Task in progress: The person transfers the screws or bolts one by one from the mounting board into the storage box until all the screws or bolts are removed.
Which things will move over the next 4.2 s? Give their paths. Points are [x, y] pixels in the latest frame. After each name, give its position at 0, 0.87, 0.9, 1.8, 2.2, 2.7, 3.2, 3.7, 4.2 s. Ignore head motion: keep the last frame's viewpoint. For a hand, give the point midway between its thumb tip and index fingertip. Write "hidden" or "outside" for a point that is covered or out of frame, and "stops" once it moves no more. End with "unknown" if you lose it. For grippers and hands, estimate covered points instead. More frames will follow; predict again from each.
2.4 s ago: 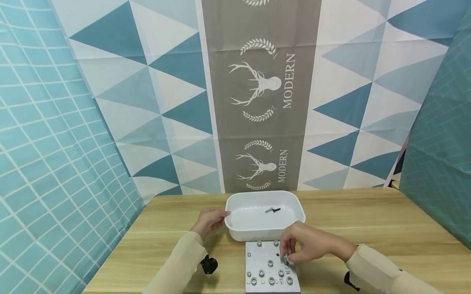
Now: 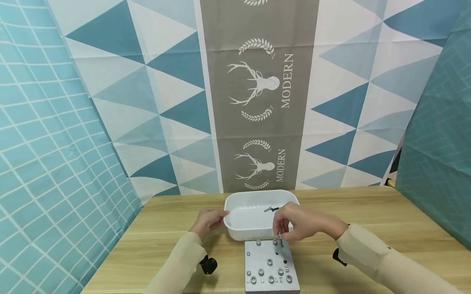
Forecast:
silver socket-head bolt: [281, 240] [278, 227] [278, 227] [271, 210] [269, 206] [269, 203] [266, 200] [264, 198] [263, 198]
right hand: [277, 238] [274, 225] [274, 224] [266, 208] [265, 203] [264, 199] [261, 197] stops

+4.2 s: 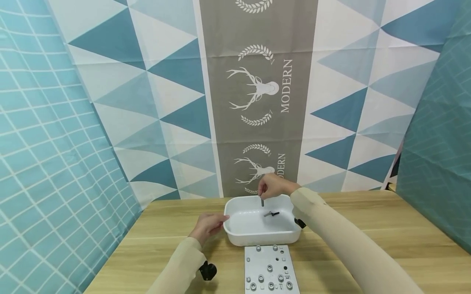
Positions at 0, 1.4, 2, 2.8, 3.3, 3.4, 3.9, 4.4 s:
silver socket-head bolt: [263, 202] [265, 217] stops
right hand: [259, 199] [261, 203] [263, 211] [266, 223] [271, 229] [272, 230] [278, 242] [279, 264]

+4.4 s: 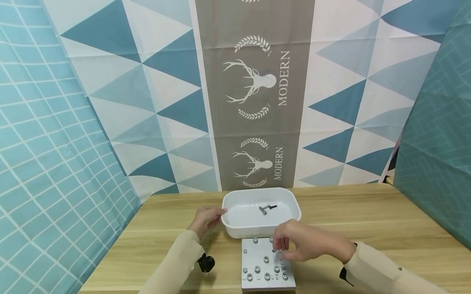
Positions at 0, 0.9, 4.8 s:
silver socket-head bolt: [285, 276] [284, 276] [280, 245]
right hand: [275, 257] [280, 282] [275, 244]

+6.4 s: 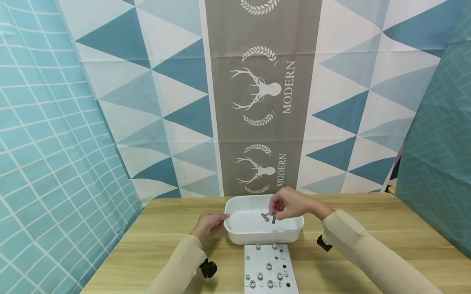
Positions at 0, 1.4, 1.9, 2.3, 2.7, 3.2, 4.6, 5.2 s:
silver socket-head bolt: [274, 218] [268, 207] [265, 206] [263, 206] [261, 204] [259, 204] [239, 230] [239, 230]
right hand: [272, 218] [265, 206] [262, 206] [261, 206] [259, 204] [257, 204] [263, 209] [262, 219]

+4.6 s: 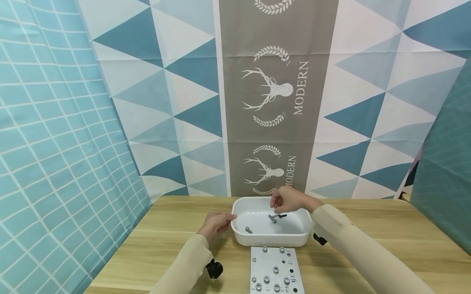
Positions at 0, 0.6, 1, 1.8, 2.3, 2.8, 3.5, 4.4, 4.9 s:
right hand: [271, 211] [270, 221] [268, 231] [269, 253] [271, 272] [273, 275] [274, 274] [274, 269] [274, 268]

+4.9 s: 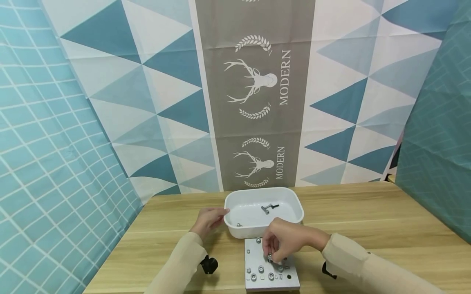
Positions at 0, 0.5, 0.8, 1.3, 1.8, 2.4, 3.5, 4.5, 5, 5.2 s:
silver socket-head bolt: [270, 258] [269, 256] [269, 256] [271, 250] [271, 242] [270, 235] [263, 213] [262, 205] [260, 202] [258, 200]
right hand: [267, 260] [266, 257] [267, 255] [269, 248] [268, 240] [268, 231] [260, 213] [260, 204] [258, 201] [257, 200]

